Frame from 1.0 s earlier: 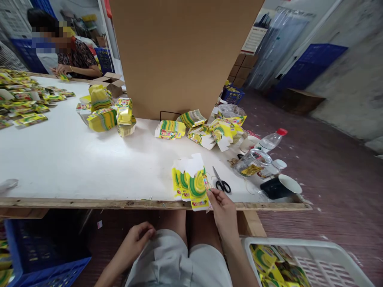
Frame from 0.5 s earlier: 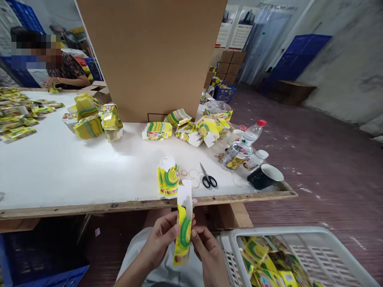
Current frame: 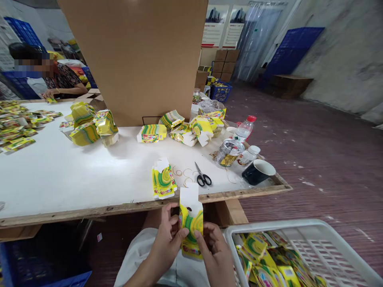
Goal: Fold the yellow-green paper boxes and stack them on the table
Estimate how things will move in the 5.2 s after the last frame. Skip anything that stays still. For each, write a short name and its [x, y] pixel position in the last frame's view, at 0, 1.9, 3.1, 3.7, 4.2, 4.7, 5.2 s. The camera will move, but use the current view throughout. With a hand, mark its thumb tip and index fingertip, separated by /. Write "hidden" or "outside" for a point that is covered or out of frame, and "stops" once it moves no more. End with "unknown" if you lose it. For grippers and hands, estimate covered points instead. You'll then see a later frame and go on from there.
yellow-green paper box: [164, 179] [165, 179] [169, 200] [176, 208] [181, 224] [176, 226] [178, 223]
left hand: [190, 227]/[180, 206] [168, 197]/[167, 182] [165, 200]/[173, 193] [170, 206]/[167, 188] [175, 224]/[174, 195] [174, 219]/[178, 202] [176, 217]/[178, 201]
right hand: [196, 232]/[197, 228] [257, 225]/[260, 222] [174, 206]/[175, 205] [183, 205]/[185, 191] [189, 208]/[188, 205] [184, 212]/[183, 200] [183, 213]/[184, 202]

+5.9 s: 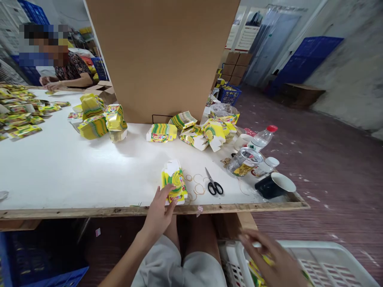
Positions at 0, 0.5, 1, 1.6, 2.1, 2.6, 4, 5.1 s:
yellow-green paper box: [175, 183] [178, 183] [199, 184] [191, 222] [193, 220] [199, 243] hidden hidden
yellow-green paper box: hidden hidden [178, 188] [180, 188] [180, 188] [180, 188] [179, 189] [201, 226]
left hand: [176, 198]/[177, 187] [171, 198]/[173, 185] [173, 196]/[175, 187] [187, 223]/[197, 213] [192, 216]/[191, 205] [196, 244]/[195, 217] [179, 199]/[177, 186] [202, 224]/[207, 216]
right hand: [243, 236]/[243, 230] [184, 188]/[186, 194] [201, 193]/[198, 195] [197, 231]/[196, 225] [197, 227]/[196, 233] [207, 226]/[203, 223] [273, 245]/[274, 237] [208, 233]/[205, 230]

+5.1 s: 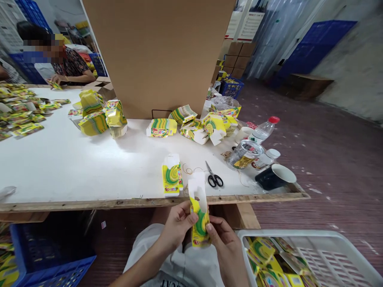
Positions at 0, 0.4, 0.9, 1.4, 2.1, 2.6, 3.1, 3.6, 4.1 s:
yellow-green paper box: [199, 214] [201, 217] [208, 249] [198, 232] [196, 229] hidden hidden hidden hidden
yellow-green paper box: [173, 175] [173, 175] [173, 175] [173, 175] [173, 175] [173, 175] [185, 180] [198, 214] [199, 214]
left hand: [200, 213]/[206, 206] [198, 215]/[190, 192] [203, 246]/[200, 209] [199, 226]/[199, 208] [196, 222]/[197, 204] [181, 195]/[180, 180] [176, 194]/[176, 180] [198, 213]/[207, 206] [196, 213]/[187, 188]
right hand: [207, 222]/[204, 220] [207, 222]/[210, 206] [217, 226]/[214, 232] [204, 221]/[202, 206] [202, 217]/[202, 204] [255, 232]/[259, 222] [194, 187]/[195, 189] [206, 220]/[204, 215] [205, 218]/[210, 201]

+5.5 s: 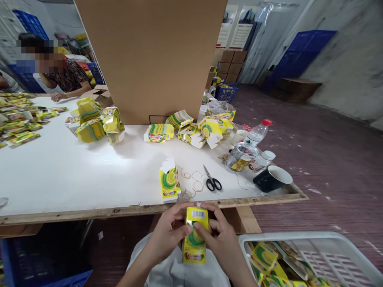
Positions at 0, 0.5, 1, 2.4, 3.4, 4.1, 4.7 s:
yellow-green paper box: [169, 180] [169, 180] [171, 181] [200, 225] [196, 230] hidden hidden
yellow-green paper box: hidden hidden hidden [170, 180] [170, 180] [173, 184] [194, 213]
left hand: [196, 227]/[196, 205] [204, 231]/[202, 209] [177, 198]/[176, 182] [196, 225]/[192, 198] [195, 228]/[196, 207] [179, 200]/[175, 180] [185, 209]/[193, 197]
right hand: [195, 220]/[198, 207] [204, 218]/[203, 209] [238, 222]/[238, 217] [206, 221]/[207, 201] [201, 219]/[201, 206] [236, 222]/[237, 213] [203, 218]/[201, 212]

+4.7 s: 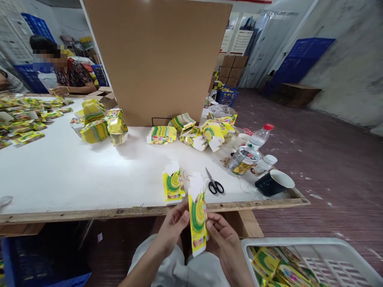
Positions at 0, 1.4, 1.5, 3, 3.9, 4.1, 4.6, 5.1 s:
yellow-green paper box: [198, 215] [210, 251] [209, 241] hidden hidden hidden hidden hidden
yellow-green paper box: [174, 183] [174, 183] [174, 183] [183, 191] [206, 220] [207, 220] [209, 248] [208, 231]
left hand: [190, 211]/[196, 200] [206, 246]/[200, 217] [206, 243]/[198, 205] [185, 210]/[184, 188] [207, 219]/[212, 212] [205, 214]/[205, 206] [206, 244]/[203, 221] [205, 229]/[205, 208]
right hand: [207, 220]/[205, 215] [215, 225]/[208, 234] [216, 221]/[208, 219] [191, 196]/[193, 193] [212, 225]/[208, 221] [209, 223]/[209, 228] [217, 224]/[212, 233] [216, 221]/[210, 209]

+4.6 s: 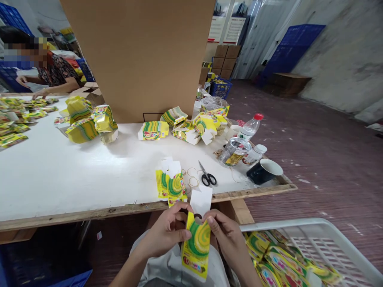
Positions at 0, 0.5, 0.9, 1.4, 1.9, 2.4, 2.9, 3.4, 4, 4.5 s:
yellow-green paper box: [197, 240] [197, 223] [200, 233] hidden hidden hidden hidden hidden hidden hidden
yellow-green paper box: [175, 184] [175, 184] [175, 184] [183, 192] [187, 208] [189, 206] [192, 227] [191, 221] [207, 230] hidden
left hand: [195, 236]/[194, 214] [195, 221]/[196, 201] [201, 227]/[198, 203] [180, 204]/[181, 188] [184, 206]/[192, 194] [187, 205]/[179, 185] [189, 225]/[186, 198] [192, 218]/[191, 201] [194, 215]/[193, 200] [177, 203]/[180, 190]
right hand: [207, 215]/[203, 224] [206, 212]/[201, 201] [199, 212]/[200, 204] [208, 201]/[209, 201] [197, 207]/[195, 205] [192, 210]/[195, 205] [199, 210]/[197, 215] [196, 210]/[194, 199] [217, 215]/[213, 208] [185, 189]/[188, 182]

